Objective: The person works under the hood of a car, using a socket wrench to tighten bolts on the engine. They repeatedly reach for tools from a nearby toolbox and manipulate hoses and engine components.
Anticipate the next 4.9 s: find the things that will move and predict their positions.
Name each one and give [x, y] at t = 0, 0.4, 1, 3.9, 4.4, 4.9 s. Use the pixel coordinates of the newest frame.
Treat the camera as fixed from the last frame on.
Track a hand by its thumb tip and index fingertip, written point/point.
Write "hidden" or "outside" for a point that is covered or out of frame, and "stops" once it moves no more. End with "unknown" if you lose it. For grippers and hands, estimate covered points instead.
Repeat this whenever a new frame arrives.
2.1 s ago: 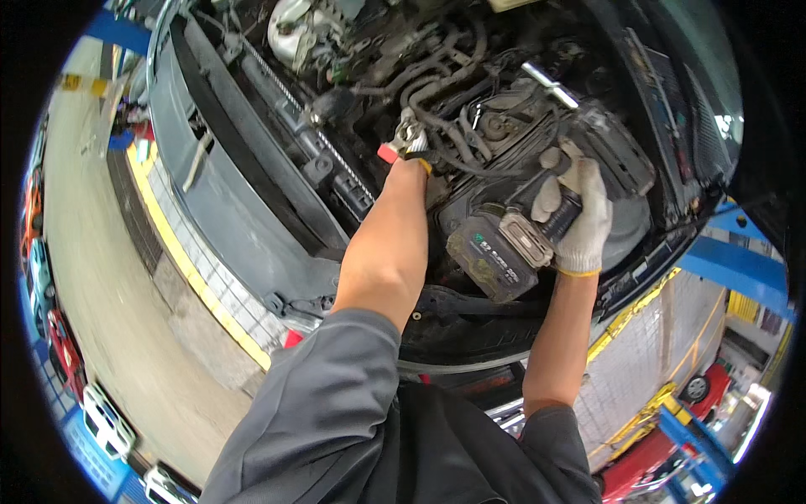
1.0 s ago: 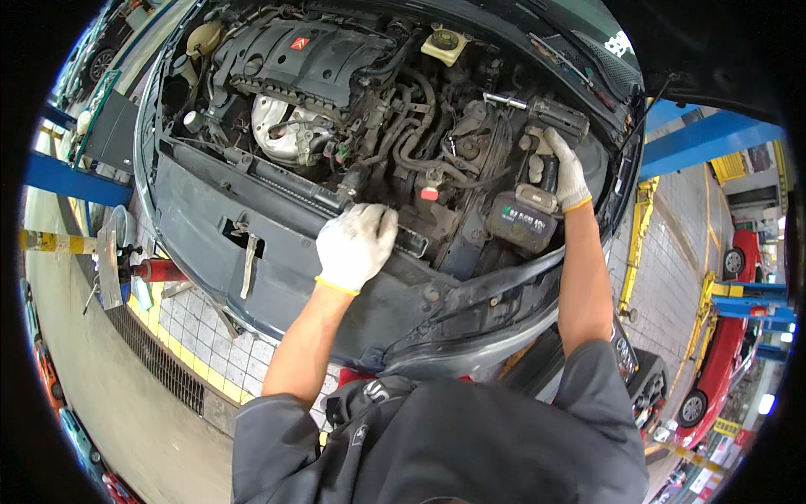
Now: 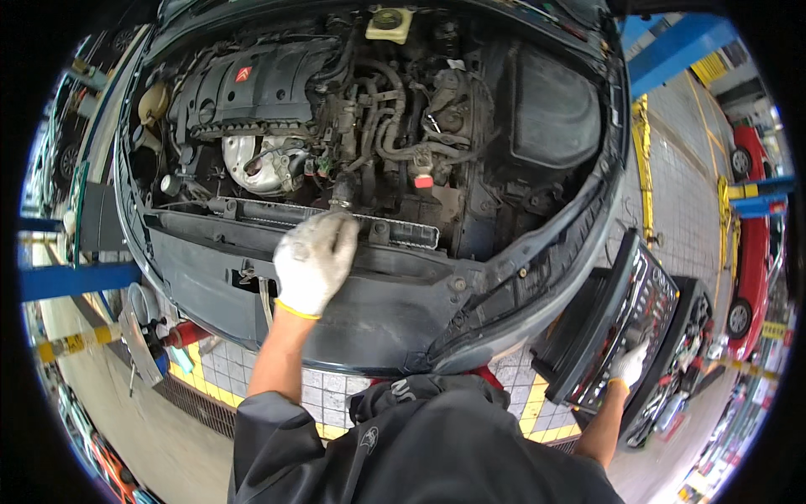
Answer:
cordless impact wrench: [626, 343] [627, 332] hidden hidden [615, 355] [615, 355]
left hand: [349, 223]/[343, 220] [304, 223]/[300, 220] [307, 236]/[302, 224] unknown
right hand: [625, 350]/[652, 339] [618, 354]/[642, 342] [639, 155]/[650, 133] [518, 117]/[520, 105] [504, 104]/[511, 97] [612, 336]/[636, 323]

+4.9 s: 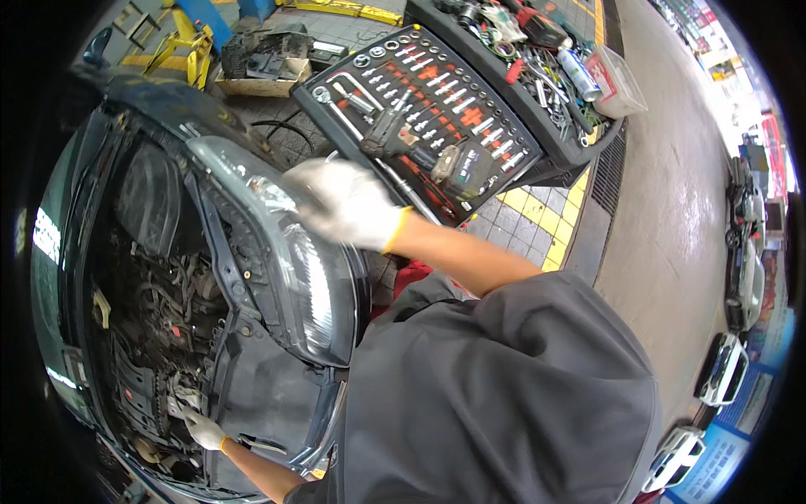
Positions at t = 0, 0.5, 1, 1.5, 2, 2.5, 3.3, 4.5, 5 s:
left hand: [180, 408]/[186, 412] [289, 267]/[285, 259] [347, 262]/[344, 256] [331, 333]/[331, 331] [338, 349]/[338, 348] [341, 347]/[340, 347] [354, 344]/[352, 345] [191, 409]/[188, 407] [197, 404]/[193, 404]
right hand: [308, 209]/[297, 175] [470, 126]/[472, 116] [432, 91]/[428, 88] [405, 68]/[397, 68] [401, 78]/[396, 80] [391, 69]/[386, 66] [375, 65]/[369, 62] [108, 238]/[119, 234] [130, 273]/[128, 261]

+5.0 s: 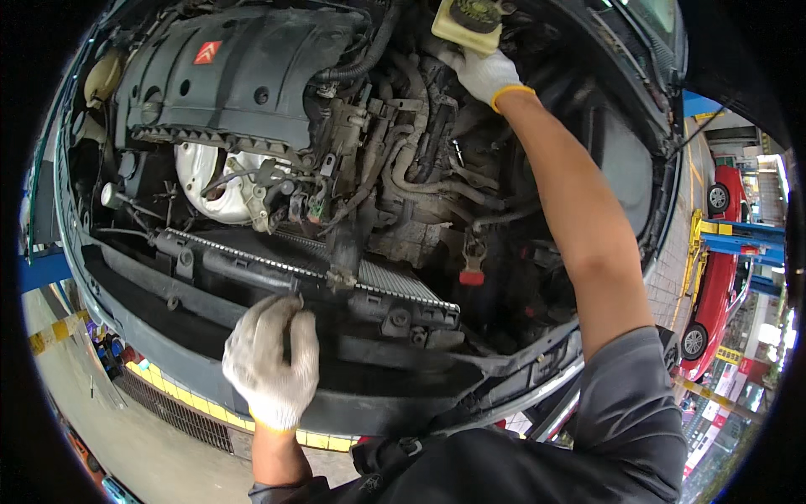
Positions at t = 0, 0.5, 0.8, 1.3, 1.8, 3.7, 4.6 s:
left hand: [299, 313]/[292, 304] [276, 327]/[271, 312] [271, 328]/[268, 312] [273, 333]/[266, 317] [273, 336]/[267, 319] [260, 430]/[231, 405] [281, 407]/[253, 381]
right hand: [446, 52]/[457, 44] [438, 19]/[426, 18] [414, 42]/[417, 28] [424, 34]/[419, 33] [421, 37]/[420, 31] [623, 337]/[629, 327] [621, 345]/[621, 335]

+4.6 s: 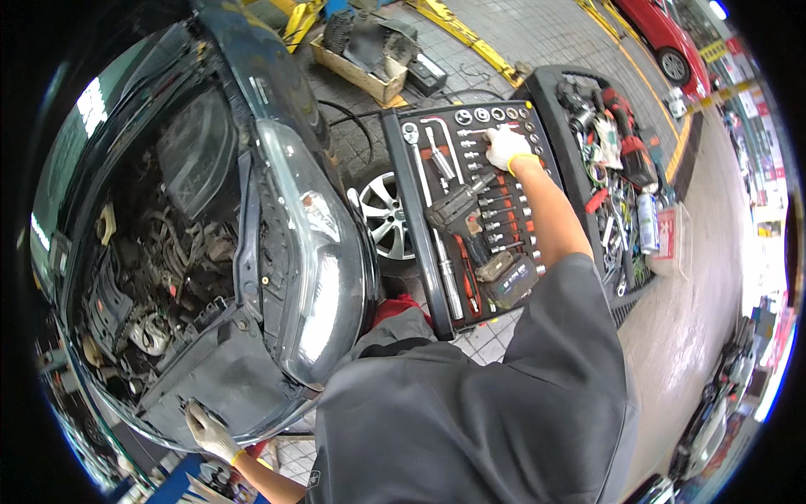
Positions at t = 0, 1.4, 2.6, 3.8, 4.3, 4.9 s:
short chrome socket: hidden [173, 261] hidden hidden hidden [252, 339]
left hand: [191, 405]/[188, 403] [151, 352]/[149, 349] [164, 366]/[162, 363] [164, 371]/[164, 367] [158, 355]/[156, 352] [249, 347]/[244, 335]
right hand: [493, 146]/[489, 137] [154, 253]/[165, 247] [154, 156]/[149, 163] [163, 159]/[156, 163] [143, 208]/[152, 196] [327, 271]/[335, 237]

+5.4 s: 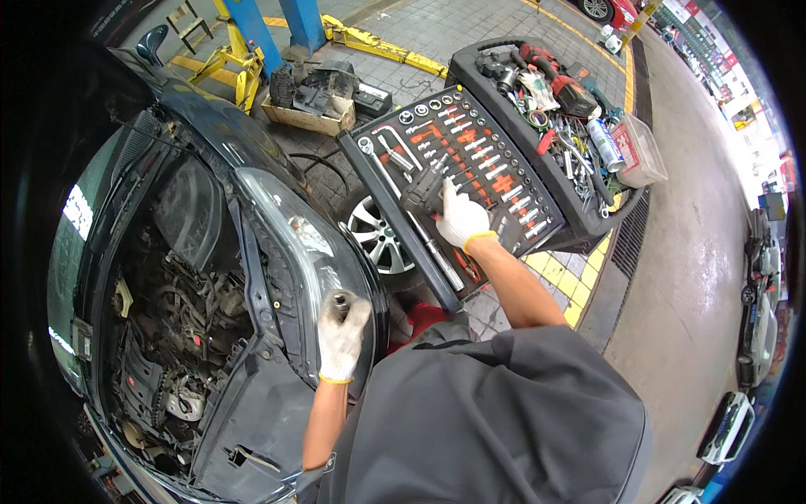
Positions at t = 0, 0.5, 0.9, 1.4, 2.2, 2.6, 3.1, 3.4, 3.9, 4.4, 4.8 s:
cordless impact wrench: [453, 214] [505, 269] [535, 274] [567, 254] [368, 331] [259, 403] [198, 379] [154, 345] [153, 293] [152, 278] [159, 274]
long chrome socket: [440, 161] [434, 263] [474, 263] [463, 210] hidden hidden hidden hidden hidden hidden hidden
left hand: [360, 303]/[354, 305] [455, 268]/[457, 232] [483, 267]/[475, 247] [465, 223]/[453, 207] [331, 329]/[311, 286] [265, 384]/[231, 358] [222, 367]/[179, 337] [178, 311]/[158, 295] [169, 278]/[167, 276] [154, 266]/[152, 263] [160, 266]/[156, 263]
right hand: [444, 215]/[452, 182] [489, 301]/[475, 254] [521, 305]/[512, 265] [559, 257]/[546, 237] [383, 353]/[351, 330] [289, 416]/[254, 398] [215, 394]/[212, 379] [154, 329]/[169, 325] [147, 279]/[155, 281] [139, 277]/[142, 278] [145, 276]/[154, 273]

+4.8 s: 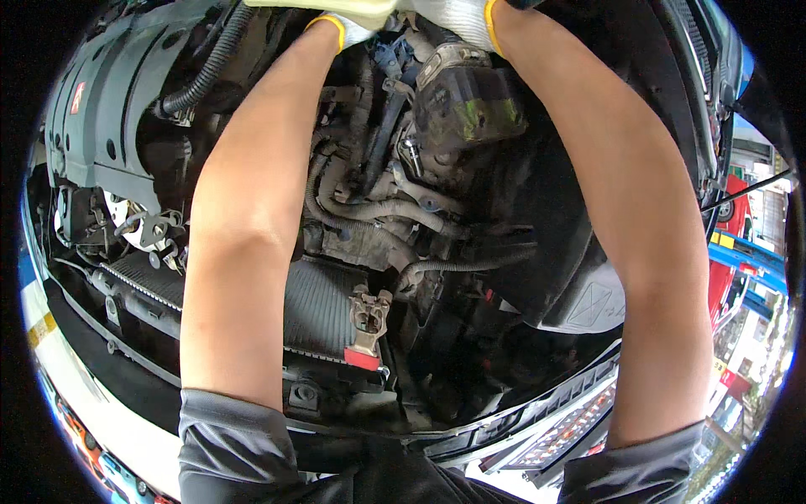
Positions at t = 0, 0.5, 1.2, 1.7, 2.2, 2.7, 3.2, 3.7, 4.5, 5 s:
cordless impact wrench: [463, 78] [468, 87] [462, 91] [455, 95] [454, 94] [470, 96] [455, 96] [462, 100] [468, 107] [472, 80]
left hand: [394, 1]/outside outside [378, 0]/outside [386, 4]/outside [390, 4]/outside [403, 3]/outside [406, 3]/outside [412, 2]/outside [405, 16]/[402, 3] [399, 14]/outside
right hand: outside/[404, 11] [403, 22]/[407, 12] [409, 22]/[406, 15] [412, 17]/[407, 23] [404, 10]/[405, 21] [419, 13]/[407, 10] [434, 22]/[419, 19] [453, 23]/[438, 17] outside/[436, 15] outside

